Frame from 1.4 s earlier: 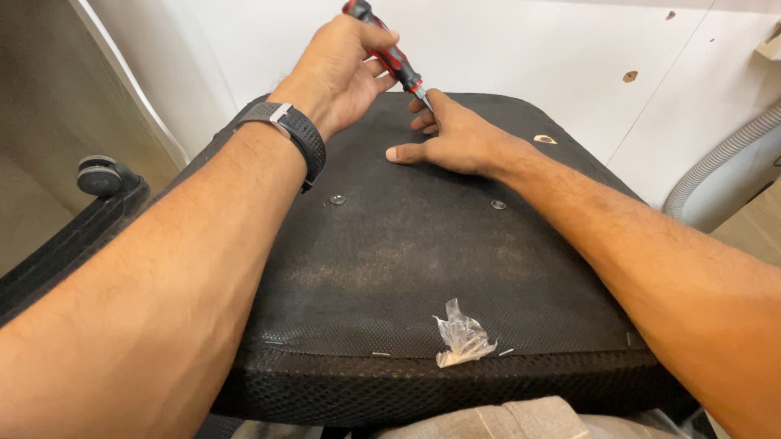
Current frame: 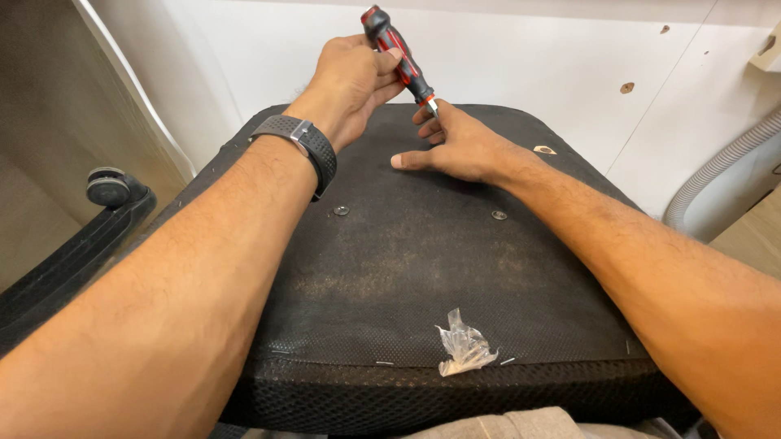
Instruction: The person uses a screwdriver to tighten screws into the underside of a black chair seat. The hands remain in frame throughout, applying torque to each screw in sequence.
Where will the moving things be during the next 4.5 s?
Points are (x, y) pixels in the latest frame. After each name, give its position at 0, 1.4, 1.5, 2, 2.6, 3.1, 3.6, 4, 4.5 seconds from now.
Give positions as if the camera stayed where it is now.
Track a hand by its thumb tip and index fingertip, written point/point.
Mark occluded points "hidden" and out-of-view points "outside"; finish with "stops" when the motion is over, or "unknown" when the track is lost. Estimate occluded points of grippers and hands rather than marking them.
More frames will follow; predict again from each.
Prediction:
red and black screwdriver: (420, 89) (417, 100) (415, 99) (417, 98) (416, 101) (431, 93) (437, 94) (419, 99) (420, 98)
left hand: (401, 39)/(402, 45) (408, 38)/(400, 54) (402, 31)/(390, 46) (409, 37)/(400, 46) (391, 45)/(391, 56) (418, 48)/(403, 55) (411, 53)/(408, 54) (404, 45)/(393, 50) (414, 42)/(405, 59)
right hand: (397, 163)/(423, 118) (395, 166)/(419, 123) (395, 167)/(422, 121) (395, 163)/(421, 120) (397, 161)/(422, 120) (399, 144)/(423, 116) (401, 143)/(426, 114) (402, 154)/(428, 118) (398, 156)/(416, 124)

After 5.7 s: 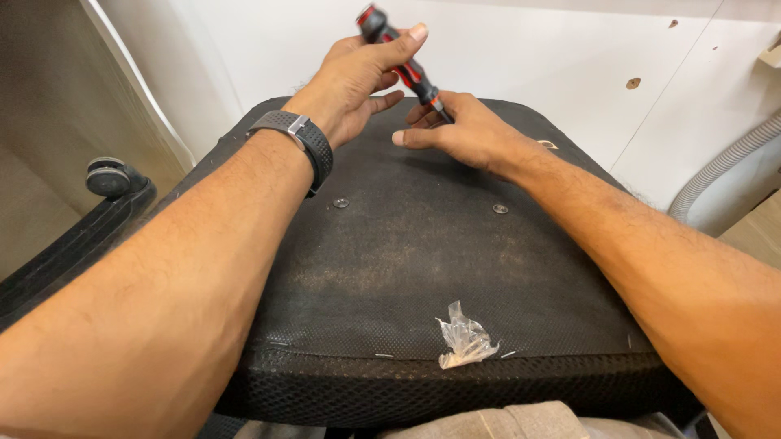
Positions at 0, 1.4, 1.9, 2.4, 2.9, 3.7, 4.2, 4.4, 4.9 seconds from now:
red and black screwdriver: (426, 91) (420, 97) (420, 97) (424, 97) (428, 97) (424, 98) (435, 89) (437, 97) (509, 66)
left hand: (413, 41)/(404, 58) (402, 31)/(399, 45) (409, 36)/(405, 51) (413, 40)/(401, 47) (419, 48)/(410, 64) (414, 42)/(404, 58) (422, 45)/(412, 52) (426, 32)/(422, 68) (405, 72)/(427, 65)
right hand: (399, 144)/(419, 122) (402, 156)/(427, 120) (401, 157)/(426, 120) (403, 159)/(426, 123) (403, 152)/(426, 123) (402, 160)/(428, 121) (405, 141)/(424, 113) (416, 118)/(430, 104) (530, 30)/(507, 32)

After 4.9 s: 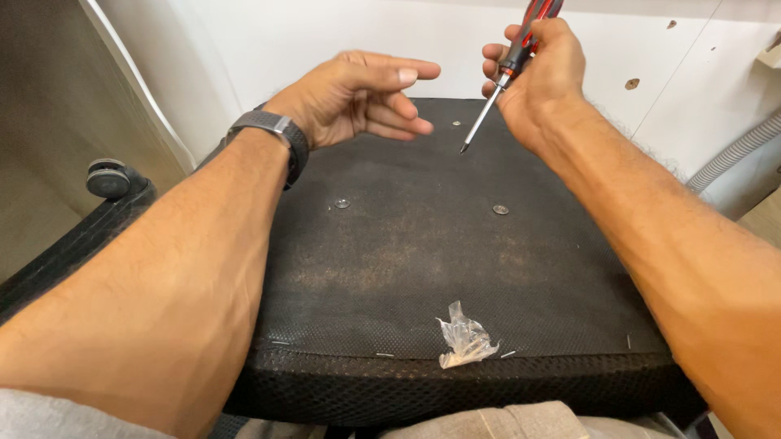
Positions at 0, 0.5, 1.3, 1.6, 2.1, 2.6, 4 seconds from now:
red and black screwdriver: (511, 65) (494, 82) (481, 92) (481, 89) (488, 95) (488, 95) (482, 100)
left hand: (407, 72)/(429, 64) (439, 151)/(424, 148) (429, 143)/(428, 138) (431, 143)/(424, 145) (437, 145)/(423, 158) (435, 144)/(423, 156) (434, 143)/(423, 150)
right hand: (532, 28)/(509, 31) (497, 49)/(516, 40) (493, 68)/(502, 70) (494, 64)/(501, 58) (498, 56)/(506, 60) (491, 60)/(506, 60) (487, 68)/(498, 73)

